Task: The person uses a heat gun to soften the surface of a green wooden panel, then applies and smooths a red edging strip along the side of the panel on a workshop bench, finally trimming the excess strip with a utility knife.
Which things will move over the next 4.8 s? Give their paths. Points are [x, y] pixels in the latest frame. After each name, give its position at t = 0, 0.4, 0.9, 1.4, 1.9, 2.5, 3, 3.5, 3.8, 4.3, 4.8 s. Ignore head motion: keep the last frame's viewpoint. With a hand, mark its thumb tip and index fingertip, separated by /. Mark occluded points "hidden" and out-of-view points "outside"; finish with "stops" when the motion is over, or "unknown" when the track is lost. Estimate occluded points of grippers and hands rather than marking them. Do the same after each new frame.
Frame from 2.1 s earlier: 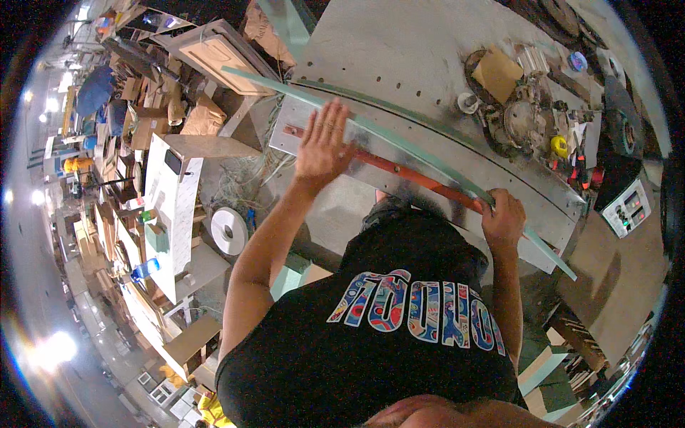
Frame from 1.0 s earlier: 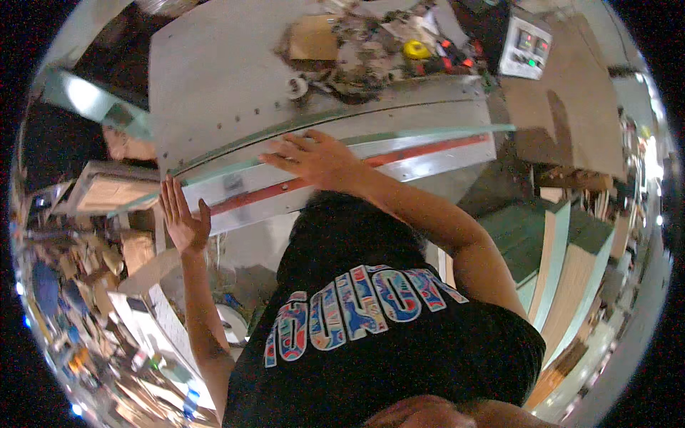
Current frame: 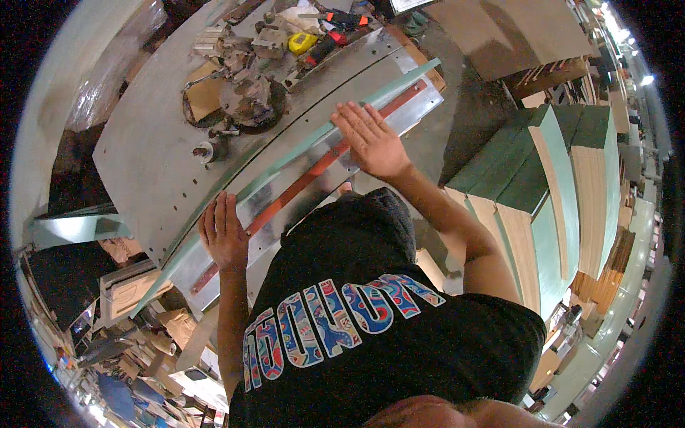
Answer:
long green wooden panel: [283, 163] [287, 157] [288, 159] [301, 161] [313, 160] [315, 166] [283, 174] [267, 183] [254, 195] [266, 176] [256, 185]
left hand: [232, 215]/[228, 196] [228, 211]/[226, 194] [231, 213]/[229, 200] [245, 225]/[233, 220] [237, 229]/[232, 226] [231, 228]/[227, 227] [223, 228]/[219, 219] [221, 227]/[219, 215] [240, 211]/[237, 200] [262, 189]/[253, 180] [228, 218]/[218, 211]
right hand: [354, 140]/[337, 114] [406, 99]/[399, 71] [425, 81]/[437, 56] [433, 93]/[443, 76] [426, 106]/[426, 95] [430, 97]/[431, 89] [376, 126]/[365, 110] [311, 184]/[291, 163] [285, 206]/[258, 187] [305, 180]/[280, 161] [353, 136]/[335, 115]

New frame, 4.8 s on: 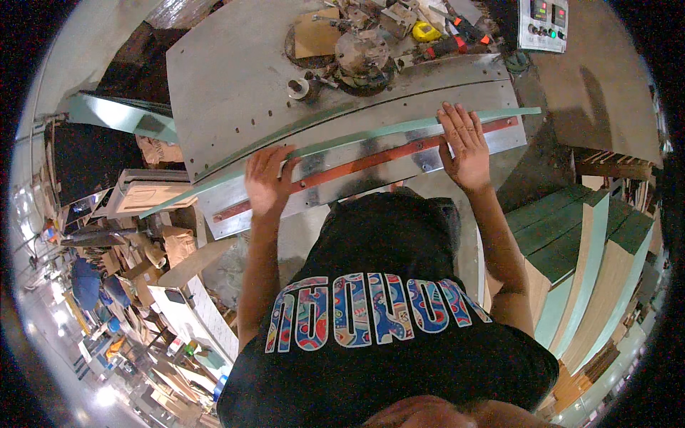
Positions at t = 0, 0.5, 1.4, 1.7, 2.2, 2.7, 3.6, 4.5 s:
long green wooden panel: [340, 140] [339, 140] [321, 145] [320, 147] [321, 152] [328, 150] [324, 148] [292, 160]
left hand: [295, 159]/[289, 148] [297, 158]/[286, 147] [265, 167]/[259, 158] [256, 172]/[250, 162] [304, 162]/[296, 154] [328, 157]/[318, 148] [295, 163]/[290, 152] [261, 187]/[245, 171]
right hand: [447, 137]/[442, 110] [458, 131]/[458, 103] [465, 128]/[459, 103] [437, 131]/[434, 112] [358, 152]/[354, 134] [353, 151]/[353, 138] [368, 147]/[360, 132] [431, 129]/[420, 121]

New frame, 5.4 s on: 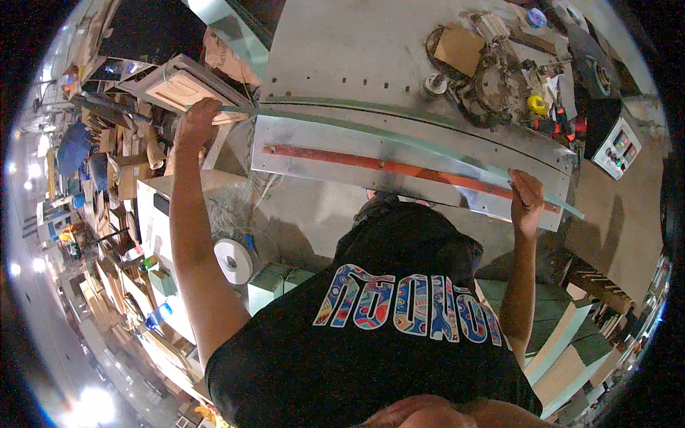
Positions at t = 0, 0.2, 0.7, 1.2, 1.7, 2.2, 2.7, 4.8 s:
long green wooden panel: [387, 135] [384, 135] [412, 139] [442, 145] [471, 157] [471, 169] [535, 226] [508, 216]
left hand: [213, 114]/[218, 103] [196, 115]/[198, 106] [284, 117]/[285, 104] [407, 138]/[417, 126] [429, 146]/[427, 127] [435, 146]/[397, 133] [403, 200]/[398, 166] [548, 236]/[488, 203]
right hand: [515, 184]/[512, 172] [515, 186]/[511, 173] [481, 173]/[475, 159] [444, 167]/[437, 140] [546, 197]/[547, 183] [566, 210]/[570, 204] [615, 268]/[622, 266] [591, 247]/[600, 244]

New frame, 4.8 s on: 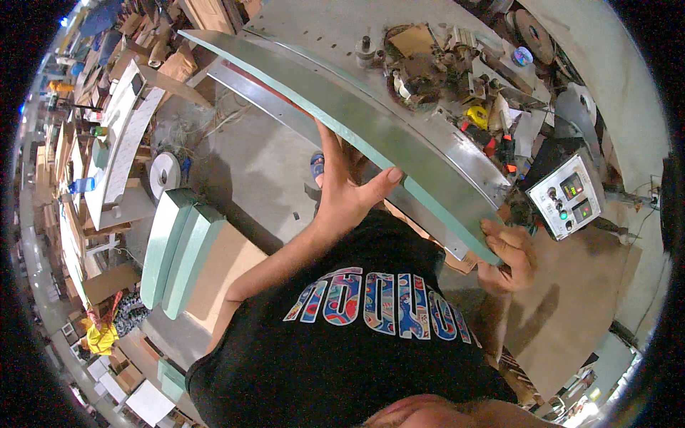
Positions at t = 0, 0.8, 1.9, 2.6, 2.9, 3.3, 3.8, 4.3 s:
long green wooden panel: [342, 116] [354, 120] [370, 128] [377, 127] [372, 125] [372, 125] [362, 118] [345, 100]
left hand: [398, 172]/[332, 105] [353, 144]/[309, 106] [355, 125]/[358, 108] [352, 118]/[359, 104] [353, 119]/[360, 104] [356, 119]/[363, 104] [374, 121]/[357, 84] [338, 85]/[308, 55]
right hand: [479, 243]/[494, 239] [469, 249]/[479, 238] [456, 222]/[463, 215] [458, 213]/[458, 205] [449, 197]/[447, 192] [426, 174]/[428, 172] [415, 160]/[422, 162] [415, 170]/[425, 161]

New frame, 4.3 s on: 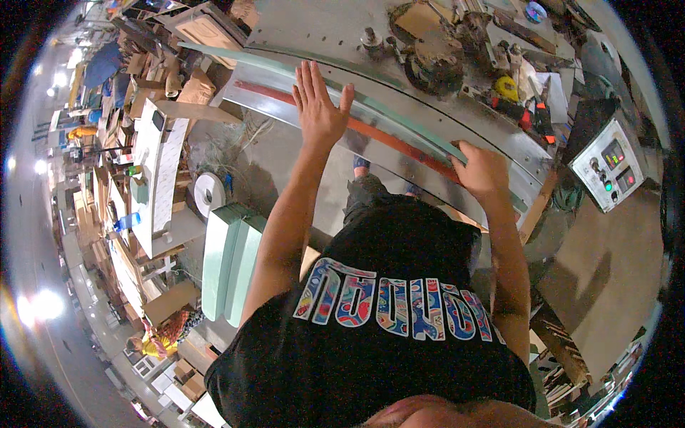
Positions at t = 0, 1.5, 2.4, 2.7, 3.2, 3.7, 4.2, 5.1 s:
long green wooden panel: [362, 101] [332, 89] [342, 90] [346, 92] [349, 95] [325, 96] [323, 95] [329, 97]
left hand: [351, 87]/[312, 63] [238, 52]/[221, 44] [333, 78]/[291, 53] [353, 90]/[309, 59] [367, 105]/[339, 71] [329, 110]/[293, 100] [291, 92]/[275, 88] [283, 82]/[275, 83]
right hand: [449, 160]/[458, 148] [421, 143]/[429, 122] [409, 129]/[412, 105] [408, 130]/[409, 105] [405, 131]/[406, 110] [406, 151]/[401, 134] stops

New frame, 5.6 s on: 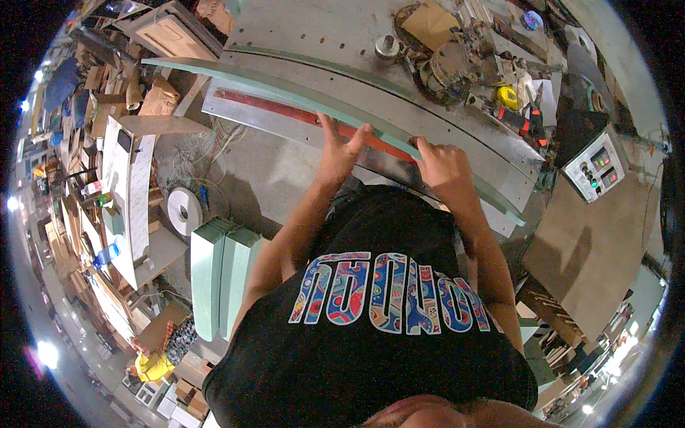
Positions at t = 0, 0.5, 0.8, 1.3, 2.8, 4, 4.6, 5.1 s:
long green wooden panel: [342, 110] [346, 103] [345, 102] [348, 101] [303, 79] [252, 66] [207, 63] [211, 60]
left hand: [369, 127]/[329, 102] [393, 128]/[336, 110] [392, 123]/[335, 111] [346, 99]/[307, 95] [241, 53]/[229, 62] [166, 51]/[183, 48] [168, 45]/[184, 41] [179, 42]/[196, 42]
right hand: [421, 159]/[421, 144] [422, 149]/[425, 136] [421, 148]/[425, 135] [421, 148]/[426, 135] [406, 128]/[413, 111] [212, 65]/[211, 48] [163, 47]/[167, 43] [163, 43]/[165, 41]

